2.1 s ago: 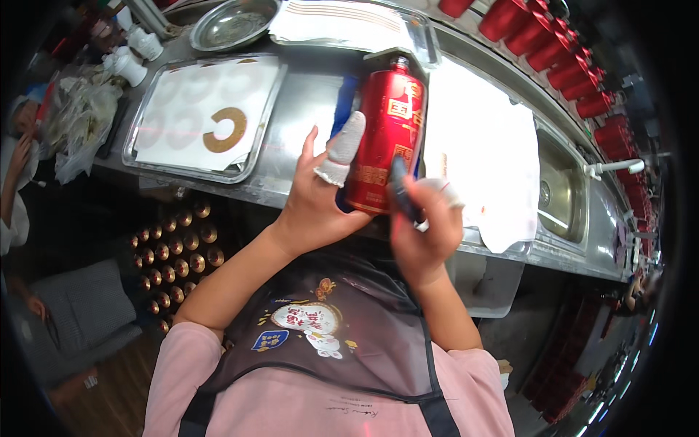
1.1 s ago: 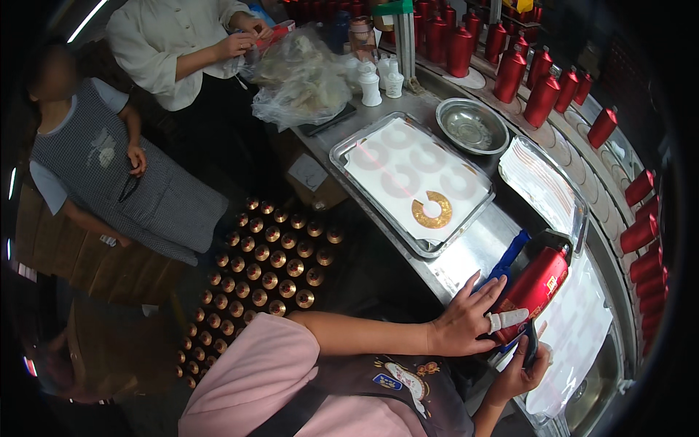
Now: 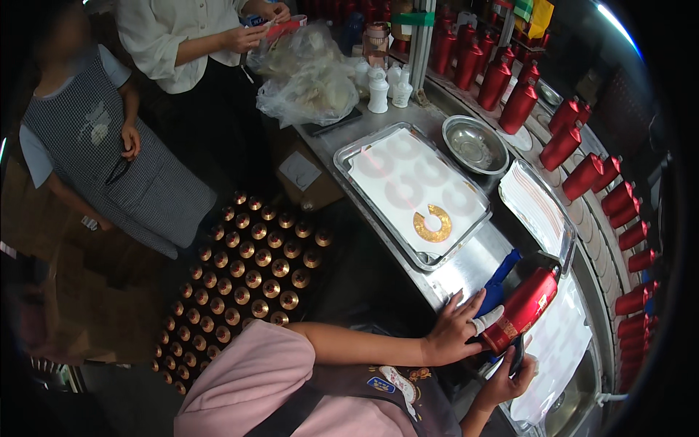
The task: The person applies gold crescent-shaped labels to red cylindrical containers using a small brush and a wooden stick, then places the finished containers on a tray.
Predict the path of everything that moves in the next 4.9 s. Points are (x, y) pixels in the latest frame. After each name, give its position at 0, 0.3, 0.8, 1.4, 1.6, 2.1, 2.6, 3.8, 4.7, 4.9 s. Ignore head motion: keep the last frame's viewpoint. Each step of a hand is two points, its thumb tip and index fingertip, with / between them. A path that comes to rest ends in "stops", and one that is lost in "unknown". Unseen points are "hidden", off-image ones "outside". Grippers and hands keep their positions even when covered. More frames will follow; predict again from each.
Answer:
dark flat scraper: (517, 355) (516, 356) (513, 357) (513, 355) (515, 356) (517, 355) (518, 364) (499, 370) (570, 309) (563, 324)
left hand: (481, 344)/(495, 311) (478, 343)/(470, 330) (474, 347)/(484, 317) (474, 345)/(487, 314) (472, 343)/(468, 324) (483, 356)/(496, 323) (466, 346)/(487, 314) (478, 353)/(508, 309) (516, 285)/(521, 270) (549, 272)/(532, 277)
right hand: (512, 350)/(515, 354) (511, 350)/(514, 355) (509, 352)/(512, 356) (510, 350)/(512, 358) (512, 349)/(514, 358) (512, 348)/(515, 355) (513, 358)/(519, 361) (492, 370)/(508, 363) (562, 296)/(564, 301) (561, 321)/(566, 316)

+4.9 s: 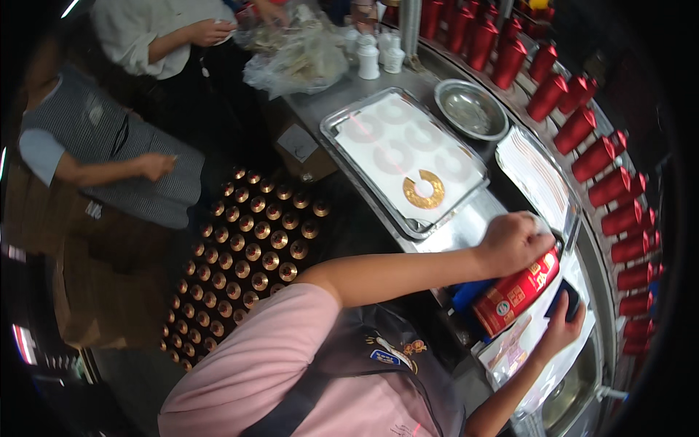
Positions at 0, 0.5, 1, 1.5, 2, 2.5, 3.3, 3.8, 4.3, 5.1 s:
red bottle with gold lettering: (518, 291) (525, 293) (526, 300) (196, 167) (140, 333) (182, 330) (208, 320) (209, 321) (198, 320) hidden
left hand: (547, 239)/(529, 244) (575, 243)/(555, 240) (569, 219)/(552, 218) (192, 189)/(186, 179) (129, 327)/(125, 333) (186, 329)/(183, 333) (212, 320)/(208, 322) (214, 320)/(207, 323) (188, 285)/(186, 295) (437, 5)/outside
right hand: (561, 296)/(567, 292) (503, 351)/(543, 328) (471, 346)/(541, 309) (444, 253)/(429, 182) (418, 218)/(404, 170) (423, 222)/(405, 174) (425, 250)/(423, 203) (424, 256)/(419, 212) (426, 250)/(417, 209) (534, 239)/(535, 225)

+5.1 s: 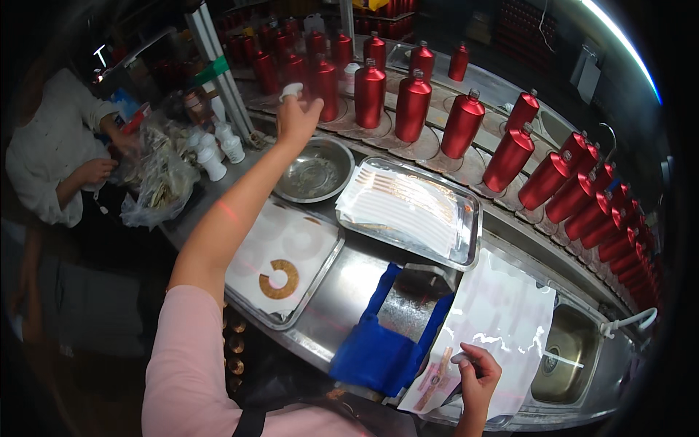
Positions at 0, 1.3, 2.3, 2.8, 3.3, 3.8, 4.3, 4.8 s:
plain red bottle: hidden (277, 174) (283, 198) (265, 193) (245, 199) (243, 207) (262, 223) (279, 234)
gold crescent label: (280, 282) (280, 282) (280, 282) (280, 282) (280, 282) (260, 252) (235, 225) (234, 219)
left hand: (319, 101)/(298, 88) (240, 122)/(256, 122) (259, 242)/(253, 183) (285, 245)/(274, 181) (243, 233)/(224, 190) (212, 224)/(195, 202) (208, 200)/(198, 189) (210, 199)/(197, 182)
right hand: (461, 362)/(463, 346) (380, 252)/(376, 227) (297, 241)/(307, 190) (270, 244)/(320, 190) (253, 232)/(286, 176) (256, 245)/(299, 193) (281, 262)/(315, 217) (304, 272)/(332, 229)

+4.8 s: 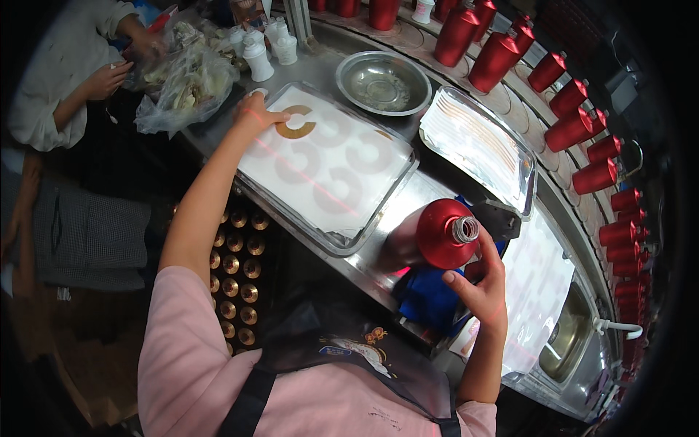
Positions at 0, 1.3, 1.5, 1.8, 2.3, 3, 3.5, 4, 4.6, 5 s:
dark flat scraper: hidden (322, 267) (351, 283) (378, 272) (444, 228) (429, 229) (434, 233) stops
plain red bottle: (435, 236) (415, 188) (415, 188) (415, 188) (415, 188) (404, 171) (409, 176) (414, 183) stops
gold crescent label: (293, 125) (310, 172) (335, 207) (392, 222) (437, 192) (432, 190) (435, 193) stops
left hand: (280, 115)/(260, 90) (294, 165)/(279, 125) (311, 199)/(290, 145) (355, 207)/(341, 148) (397, 195)/(390, 166) (400, 179)/(394, 130) (405, 172)/(402, 136) (409, 184)/(415, 149) (409, 173)/(418, 151) (406, 172)/(416, 147)
right hand: (444, 276)/(469, 220) (318, 217)/(312, 202) (351, 223)/(346, 205) (394, 222)/(409, 203) (445, 178)/(471, 144) (430, 179)/(467, 142) (438, 181)/(465, 147) (437, 193)/(467, 155) (440, 189)/(467, 154) (438, 187)/(466, 153)

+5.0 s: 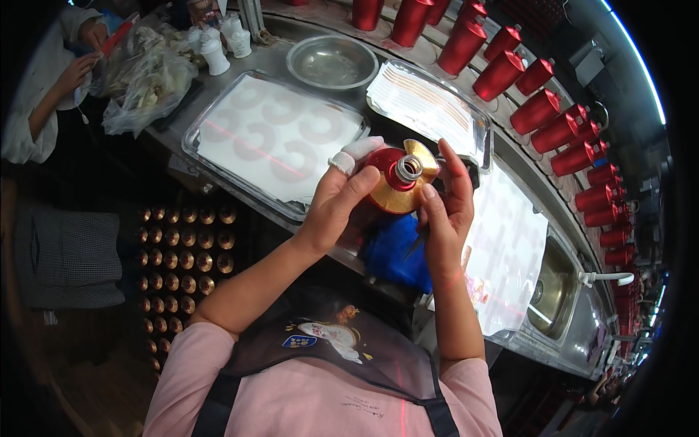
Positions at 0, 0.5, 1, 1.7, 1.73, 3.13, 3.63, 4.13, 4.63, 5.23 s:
dark flat scraper: (416, 243) (414, 247) (416, 242) (418, 252) (419, 251) hidden hidden hidden hidden (417, 298)
plain red bottle: (388, 186) (388, 186) (388, 183) (389, 193) (388, 193) (398, 227) (409, 227) (408, 227) (408, 236) (402, 241)
gold crescent label: (403, 193) (404, 193) (403, 191) (410, 200) (410, 200) (410, 220) (416, 221) (418, 220) (410, 238) (403, 240)
left hand: (379, 175)/(383, 143) (391, 195)/(383, 147) (382, 176)/(383, 146) (393, 247)/(380, 189) (389, 242)/(377, 188) (405, 265)/(423, 180) (401, 256)/(421, 186) (400, 257)/(420, 186) (399, 238)/(413, 190) (391, 278)/(412, 192)
right hand: (417, 187)/(441, 143) (414, 190)/(440, 144) (418, 184)/(437, 142) (413, 199)/(442, 151) (412, 200)/(442, 153) (434, 215)/(457, 166) (441, 214)/(466, 170) (441, 228)/(464, 183) (419, 243)/(457, 190) (451, 246)/(456, 206)

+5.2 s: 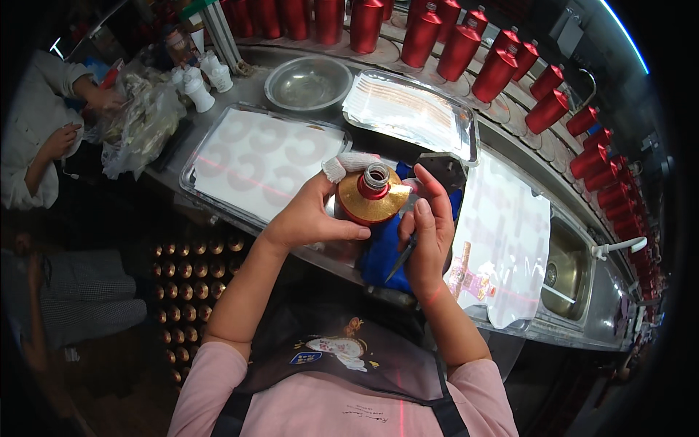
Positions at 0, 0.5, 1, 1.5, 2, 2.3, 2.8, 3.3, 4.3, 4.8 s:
dark flat scraper: (401, 259) (401, 253) (396, 269) (401, 257) (410, 249) (412, 245) (435, 212) (417, 214) (426, 233) (410, 243)
left hand: (369, 239)/(374, 162) (373, 208)/(373, 165) (375, 207)/(380, 170) (376, 209)/(379, 169) (390, 206)/(385, 178) (393, 201)/(387, 173) (398, 214)/(386, 160) (378, 231)/(375, 168) (363, 206)/(369, 162) (361, 204)/(367, 160)
right hand: (418, 199)/(419, 168) (399, 190)/(395, 175) (388, 210)/(397, 182) (387, 197)/(393, 185) (401, 189)/(406, 182) (405, 183)/(407, 178) (444, 204)/(447, 186) (422, 181)/(435, 172) (424, 190)/(421, 190) (401, 200)/(401, 199)

